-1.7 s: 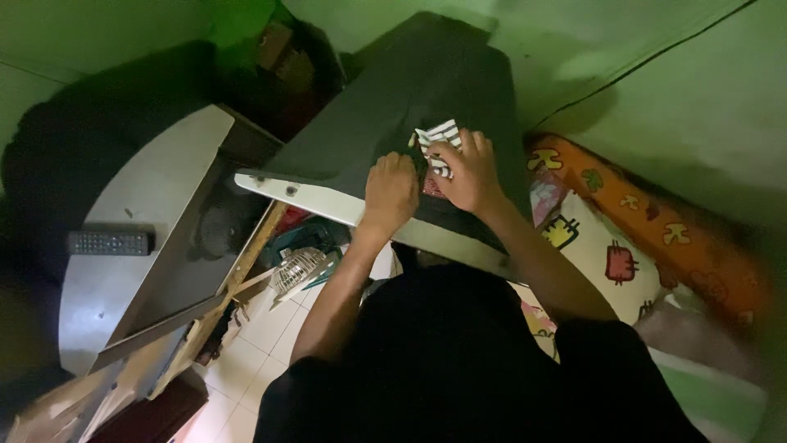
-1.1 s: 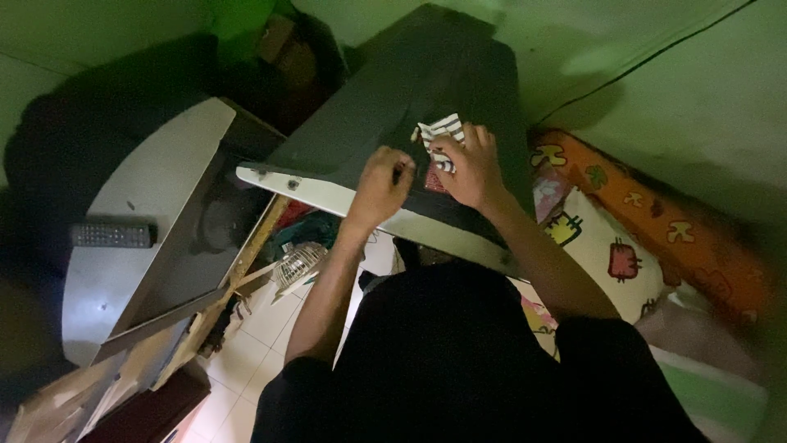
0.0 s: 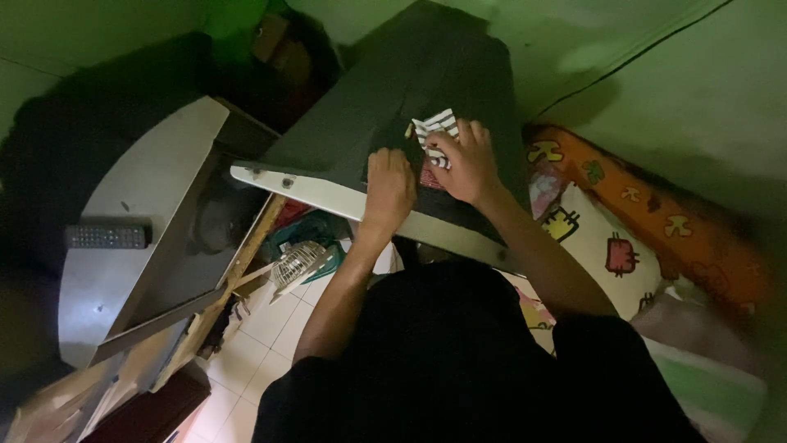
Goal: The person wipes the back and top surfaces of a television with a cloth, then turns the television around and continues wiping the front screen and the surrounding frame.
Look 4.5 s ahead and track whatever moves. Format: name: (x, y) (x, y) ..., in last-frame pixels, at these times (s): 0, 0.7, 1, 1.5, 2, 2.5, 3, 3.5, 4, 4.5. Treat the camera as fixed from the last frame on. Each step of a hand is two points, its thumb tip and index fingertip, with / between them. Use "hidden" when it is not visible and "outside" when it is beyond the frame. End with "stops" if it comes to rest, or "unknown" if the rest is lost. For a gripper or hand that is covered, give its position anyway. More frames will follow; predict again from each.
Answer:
black-and-white striped cloth: (437, 132) (435, 130) (436, 131) (440, 123) (360, 158) (388, 161) stops
left hand: (406, 169)/(407, 165) (395, 156)/(395, 158) (388, 160)/(388, 159) (346, 161)/(333, 147) (367, 165)/(376, 140) (382, 187)/(405, 161) stops
right hand: (434, 163)/(430, 141) (431, 161)/(428, 140) (426, 158)/(437, 147) (430, 143)/(437, 132) (417, 167)/(418, 156) (426, 174)/(429, 167) (433, 191)/(433, 188) (434, 182)/(435, 176) (428, 172)/(429, 167) (434, 148)/(436, 142)

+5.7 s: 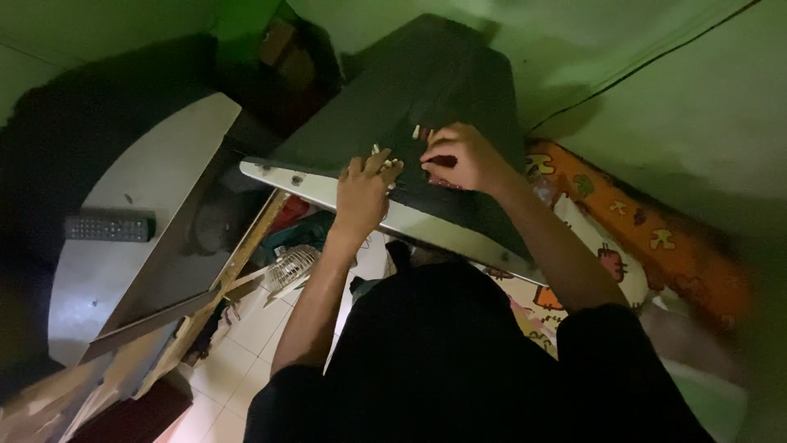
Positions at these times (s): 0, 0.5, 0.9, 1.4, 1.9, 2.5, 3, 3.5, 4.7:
black-and-white striped cloth: (386, 164) (387, 167) (387, 167) (386, 166) (386, 168) (388, 169) (387, 169) (388, 168) (374, 199)
left hand: (378, 189)/(401, 165) (377, 189)/(399, 168) (378, 191)/(400, 169) (378, 190)/(400, 168) (378, 191)/(400, 169) (379, 194)/(401, 172) (379, 193)/(400, 171) (380, 193)/(401, 171) (404, 194)/(394, 175)
right hand: (426, 170)/(425, 159) (426, 149)/(429, 143) (437, 126)/(438, 122) (430, 159)/(432, 148) (428, 149)/(434, 144) (443, 124)/(447, 120) (429, 154)/(431, 145) (433, 140)/(437, 138) (412, 175)/(410, 176)

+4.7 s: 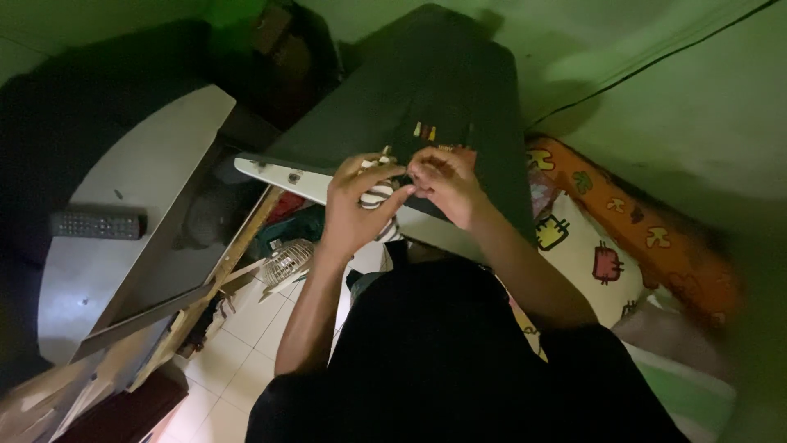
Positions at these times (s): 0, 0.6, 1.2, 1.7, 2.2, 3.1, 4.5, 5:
black-and-white striped cloth: (379, 193) (369, 197) (373, 201) (357, 195) (387, 174) (493, 97) (447, 113) (480, 53)
black set-top box with red label: (427, 149) (427, 149) (427, 149) (427, 149) (427, 149) (442, 159) (479, 151) (480, 170)
left hand: (410, 189)/(400, 168) (387, 181)/(388, 169) (395, 185)/(392, 169) (362, 163)/(361, 153) (351, 146)/(372, 130) (447, 168)/(429, 126) (468, 212)/(457, 125) (468, 225)/(462, 149)
right hand: (417, 168)/(415, 169) (411, 170)/(401, 174) (420, 166)/(415, 166) (579, 103)/(564, 126) (602, 126)/(602, 126) (492, 109)/(508, 84) (459, 131)/(460, 112) (501, 64)/(505, 44)

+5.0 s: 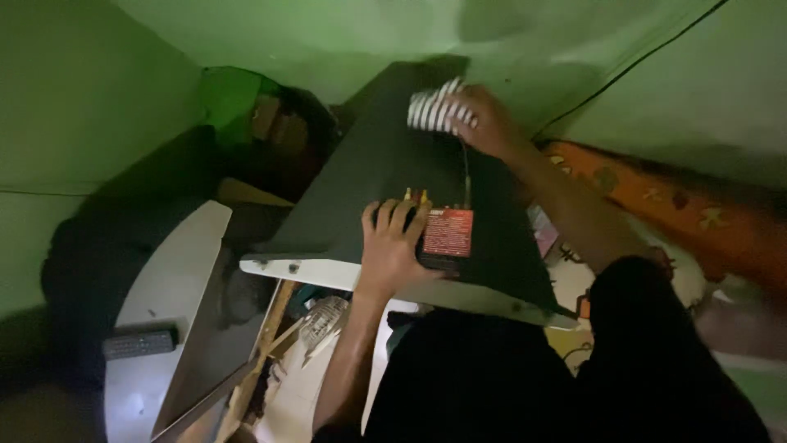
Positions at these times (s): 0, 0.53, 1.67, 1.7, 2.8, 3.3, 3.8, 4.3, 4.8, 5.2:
black-and-white striped cloth: (439, 110) (397, 140) (400, 91) (392, 101) (495, 152) (477, 150) (461, 149) (468, 97) (431, 85) (391, 83)
black set-top box with red label: (423, 233) (425, 243) (420, 244) (423, 246) (403, 207) (412, 168) (416, 219) (424, 234) (428, 234) (431, 234)
left hand: (449, 274)/(425, 205) (453, 280)/(430, 216) (436, 247)/(434, 211) (437, 252)/(433, 212) (444, 250)/(405, 178) (446, 214)/(412, 128) (444, 259)/(411, 181) (449, 276)/(421, 206) (454, 271)/(432, 208) (456, 276)/(433, 209)
right hand: (460, 113)/(459, 96) (410, 143)/(406, 121) (405, 96)/(406, 77) (397, 108)/(397, 90) (498, 157)/(503, 142) (394, 176)/(389, 157) (456, 171)/(457, 154) (468, 107)/(476, 98) (438, 99)/(436, 84) (400, 92)/(391, 77)

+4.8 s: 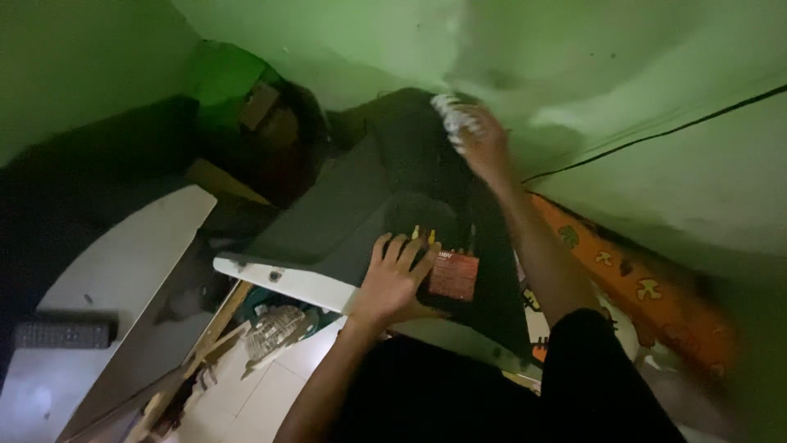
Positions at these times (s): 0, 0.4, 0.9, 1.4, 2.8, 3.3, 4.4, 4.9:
black-and-white striped cloth: (454, 119) (413, 106) (386, 118) (496, 124) (445, 109) (445, 134) (341, 175) (550, 244)
black set-top box with red label: (429, 271) (432, 269) (434, 269) (439, 279) (431, 296) (451, 281) stops
left hand: (445, 310)/(436, 244) (446, 315)/(437, 244) (445, 315)/(442, 248) (450, 319)/(446, 252) (446, 329)/(439, 259) (449, 331)/(446, 265) (443, 301)/(441, 269) (436, 313)/(435, 274)
right hand: (457, 134)/(458, 119) (420, 117)/(414, 101) (403, 129)/(395, 115) (491, 127)/(496, 136) (447, 124)/(440, 113) (458, 153)/(448, 132) (360, 182)/(339, 175) (543, 266)/(546, 246)

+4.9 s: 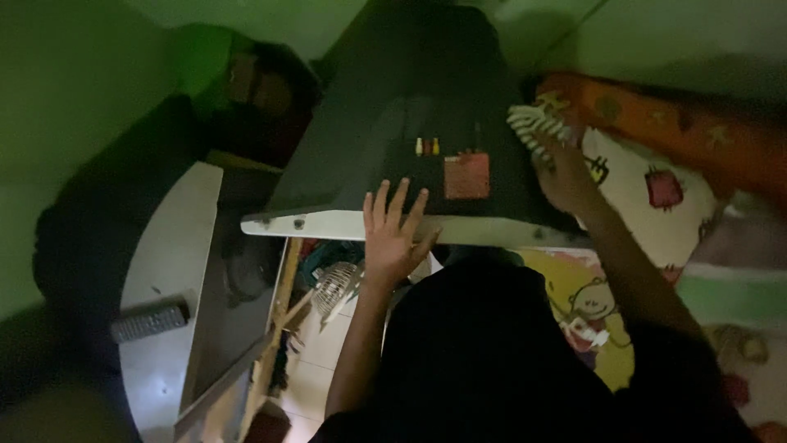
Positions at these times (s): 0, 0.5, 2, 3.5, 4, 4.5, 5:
black-and-white striped cloth: (539, 127) (546, 196) (354, 210) (299, 215) (379, 219) (604, 242) (474, 259)
left hand: (436, 228)/(424, 189) (400, 234)/(370, 202) (318, 262)/(325, 248) (342, 229)/(359, 209) (373, 228)/(398, 215) (404, 236)/(427, 230) (457, 232)/(460, 222)
right hand: (536, 151)/(536, 131) (545, 213)/(572, 181) (361, 233)/(342, 214) (314, 227)/(282, 209) (389, 243)/(357, 227) (577, 246)/(600, 223) (484, 260)/(481, 227)

